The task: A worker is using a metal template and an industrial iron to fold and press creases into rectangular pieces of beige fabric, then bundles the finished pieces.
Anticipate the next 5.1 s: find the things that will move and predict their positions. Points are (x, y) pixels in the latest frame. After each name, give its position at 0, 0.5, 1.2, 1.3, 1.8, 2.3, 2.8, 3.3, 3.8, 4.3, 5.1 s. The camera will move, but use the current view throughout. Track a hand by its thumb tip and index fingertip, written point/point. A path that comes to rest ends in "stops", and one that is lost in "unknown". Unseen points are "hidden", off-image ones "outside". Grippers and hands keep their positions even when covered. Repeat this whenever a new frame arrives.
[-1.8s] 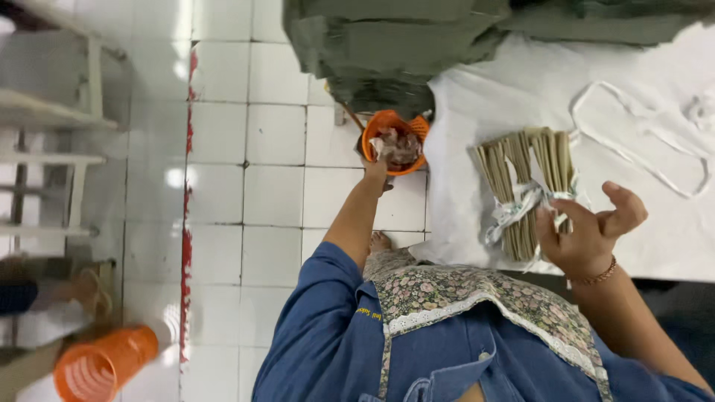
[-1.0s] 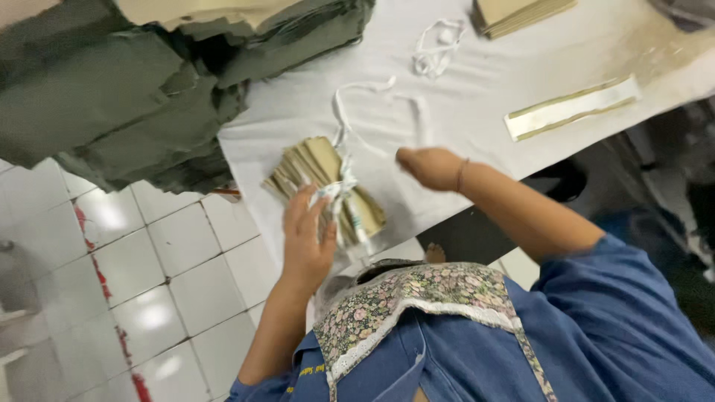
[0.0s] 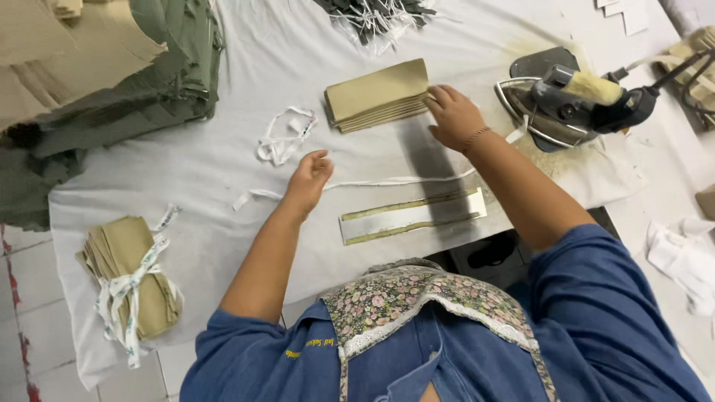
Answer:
plain white fabric tie strip: (385, 182) (385, 182) (385, 182) (385, 182) (354, 180) (382, 148) (383, 159) (375, 181) (380, 160) (381, 178) (382, 175)
stack of folded beige fabric pieces: (378, 95) (383, 105) (400, 179) (395, 180) (382, 181) stops
left hand: (333, 170)/(326, 157) (391, 122)/(390, 129) (407, 187)/(373, 167) (400, 187)/(371, 175) (352, 194)/(358, 193) (423, 177)/(418, 181) (415, 170)/(409, 176) (421, 172)/(412, 186) (410, 176)/(401, 185) (361, 207)/(341, 191) (370, 167)/(378, 172)
right hand: (435, 134)/(429, 106) (409, 135)/(398, 118) (430, 214)/(427, 166) (425, 215)/(420, 179) (472, 155)/(467, 148) (431, 165)/(414, 158) (436, 184)/(429, 160) (412, 165)/(412, 164) (413, 162)/(412, 158) (428, 170)/(424, 168) (414, 182)/(413, 178)

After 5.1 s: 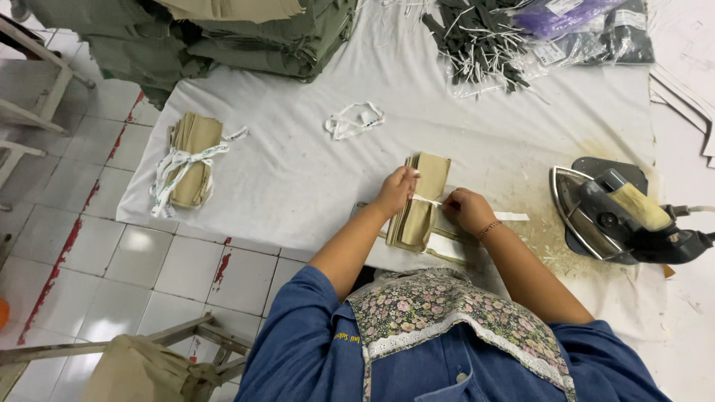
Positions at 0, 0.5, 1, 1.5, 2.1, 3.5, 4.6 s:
plain white fabric tie strip: (425, 200) (420, 185) (421, 189) (428, 189) (443, 198) (419, 195) (419, 195)
white fabric tie strip with colored print: (354, 121) (354, 121) (354, 121) (354, 121) (354, 121) (354, 121) (380, 201)
left hand: (415, 177)/(419, 184) (427, 186)/(429, 197) (430, 197)/(431, 191) (431, 200)/(427, 194) (433, 208)/(427, 209) (364, 157)/(366, 138) (297, 255)/(299, 269)
right hand: (447, 213)/(448, 210) (428, 194)/(430, 201) (425, 198)/(431, 203) (435, 197)/(432, 190) (440, 207)/(435, 202) (637, 211)/(652, 176) (472, 162)/(459, 165)

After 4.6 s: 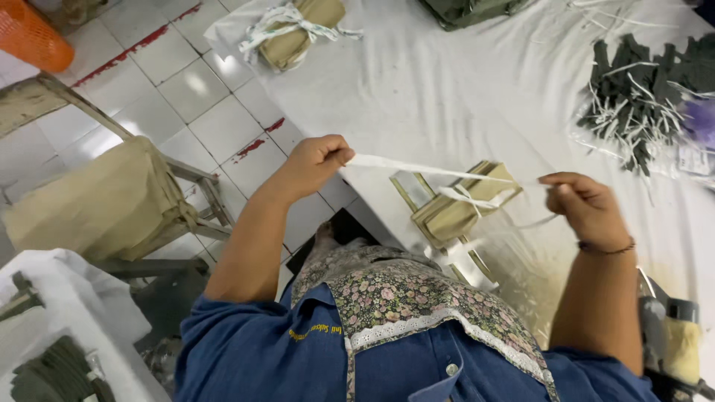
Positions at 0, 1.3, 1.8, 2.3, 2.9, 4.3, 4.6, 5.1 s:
white fabric tie strip with colored print: (447, 172) (427, 130) stops
bunch of tied beige fabric bundles: (296, 27) (302, 16) outside outside (309, 32) (316, 44) stops
blue lanyard with ID badge: hidden hidden outside outside outside outside outside (333, 153)
left hand: (352, 159)/(345, 173) (288, 11)/(281, 24) outside (146, 70)/(72, 71) (304, 16)/(271, 19) (184, 100)/(172, 87) (213, 77)/(210, 40) (292, 137)/(287, 133)
right hand: (561, 193)/(546, 189) (281, 16)/(317, 39) (211, 7)/outside outside (328, 47)/(341, 49) outside outside (393, 121)/(363, 148)

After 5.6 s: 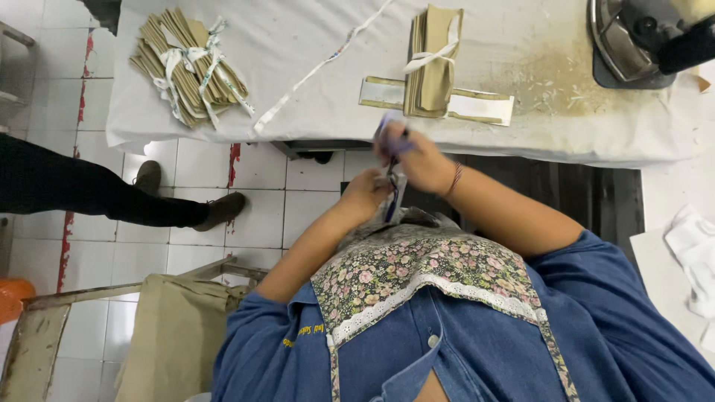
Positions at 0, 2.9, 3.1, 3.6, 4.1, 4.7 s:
plain white fabric tie strip: (433, 56) (433, 56) (433, 56) (397, 26) (203, 17) (227, 34)
stack of folded beige fabric pieces: (432, 61) (432, 61) (432, 61) (403, 37) (210, 25) (234, 34)
bunch of tied beige fabric bundles: (190, 67) (190, 67) (190, 67) (189, 66) (197, 61) (280, 82)
left hand: (395, 196)/(391, 187) (316, 65)/(275, 51) (205, 30)/(144, 52) (184, 42)/(112, 49) (173, 35)/(112, 45) (242, 34)/(245, 40)
right hand: (394, 145)/(377, 159) (490, 169)/(480, 171) (450, 58)/(462, 43) (402, 28)/(406, 31) (209, 16)/outside (238, 41)/outside

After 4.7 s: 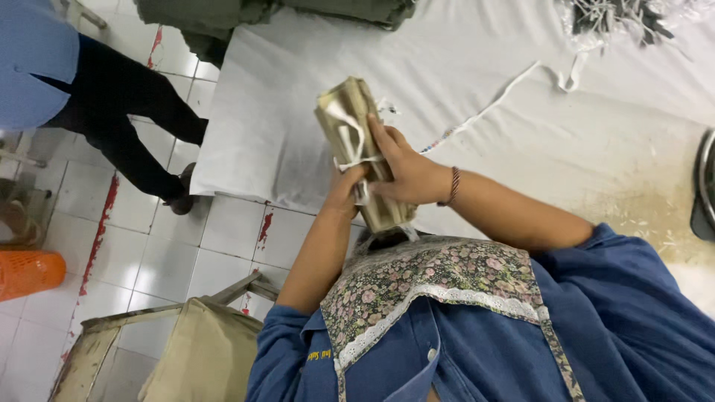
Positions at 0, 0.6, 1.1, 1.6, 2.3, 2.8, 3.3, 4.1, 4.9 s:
plain white fabric tie strip: (357, 160) hidden hidden hidden (515, 234) (474, 263) (437, 335) (470, 336) (456, 368)
stack of folded beige fabric pieces: (361, 154) (419, 187) (435, 194) (443, 157) (488, 200) (445, 218) (405, 239) (429, 243) (410, 241)
white fabric tie strip with colored print: (469, 123) (469, 123) (472, 129) (501, 162) stops
bunch of tied beige fabric bundles: (378, 179) (358, 209) (371, 226) (383, 193) (451, 202) (388, 216) (349, 236) (386, 255) (371, 262)
left hand: (372, 161)/(363, 151) (313, 225)/(370, 179) (422, 223)/(433, 233) (419, 210)/(438, 188) (492, 231)/(420, 197) (400, 234)/(392, 208) (358, 260)/(356, 231) (422, 276)/(380, 237) (408, 272)/(385, 246)
right hand: (376, 184)/(370, 122) (579, 156)/(571, 159) (567, 130)/(562, 119) (565, 232)/(552, 194) (463, 234)/(457, 201) (448, 252)/(425, 222) (401, 289)/(383, 244) (414, 280)/(398, 245) (402, 288)/(390, 237)

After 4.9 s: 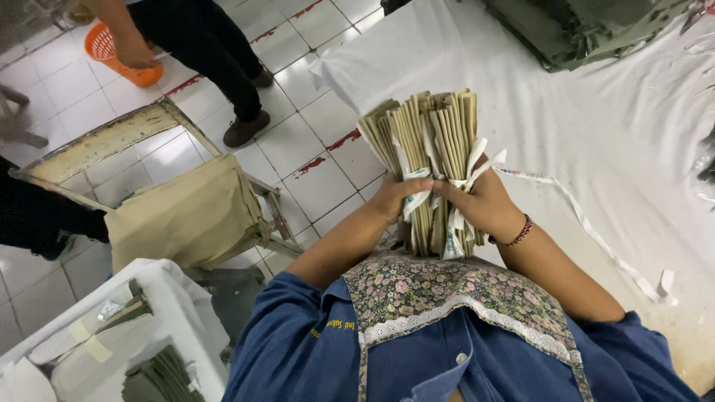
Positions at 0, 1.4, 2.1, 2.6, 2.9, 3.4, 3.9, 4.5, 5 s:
plain white fabric tie strip: (470, 179) outside (629, 141) (669, 133) stops
stack of folded beige fabric pieces: (459, 170) (593, 211) (553, 183) stops
white fabric tie strip with colored print: (555, 184) (555, 184) (555, 184) (599, 212) (618, 211) (593, 218) (553, 172) (559, 180) (566, 173)
bunch of tied beige fabric bundles: (413, 173) (565, 194) (527, 175) stops
left hand: (439, 192)/(434, 168) (589, 198)/(562, 169) (552, 190)/(513, 146) (489, 175)/(476, 178) (574, 190)/(556, 199) (551, 191)/(558, 196) (577, 196)/(569, 199) (563, 189)/(565, 187) (582, 179)/(562, 178)
right hand: (430, 189)/(448, 154) (560, 213)/(622, 191) (525, 199)/(568, 180) (542, 210)/(558, 185) (544, 211)/(548, 204) (590, 239)/(594, 232) (594, 173)/(574, 160) (577, 195)/(581, 189) (588, 173)/(583, 160)

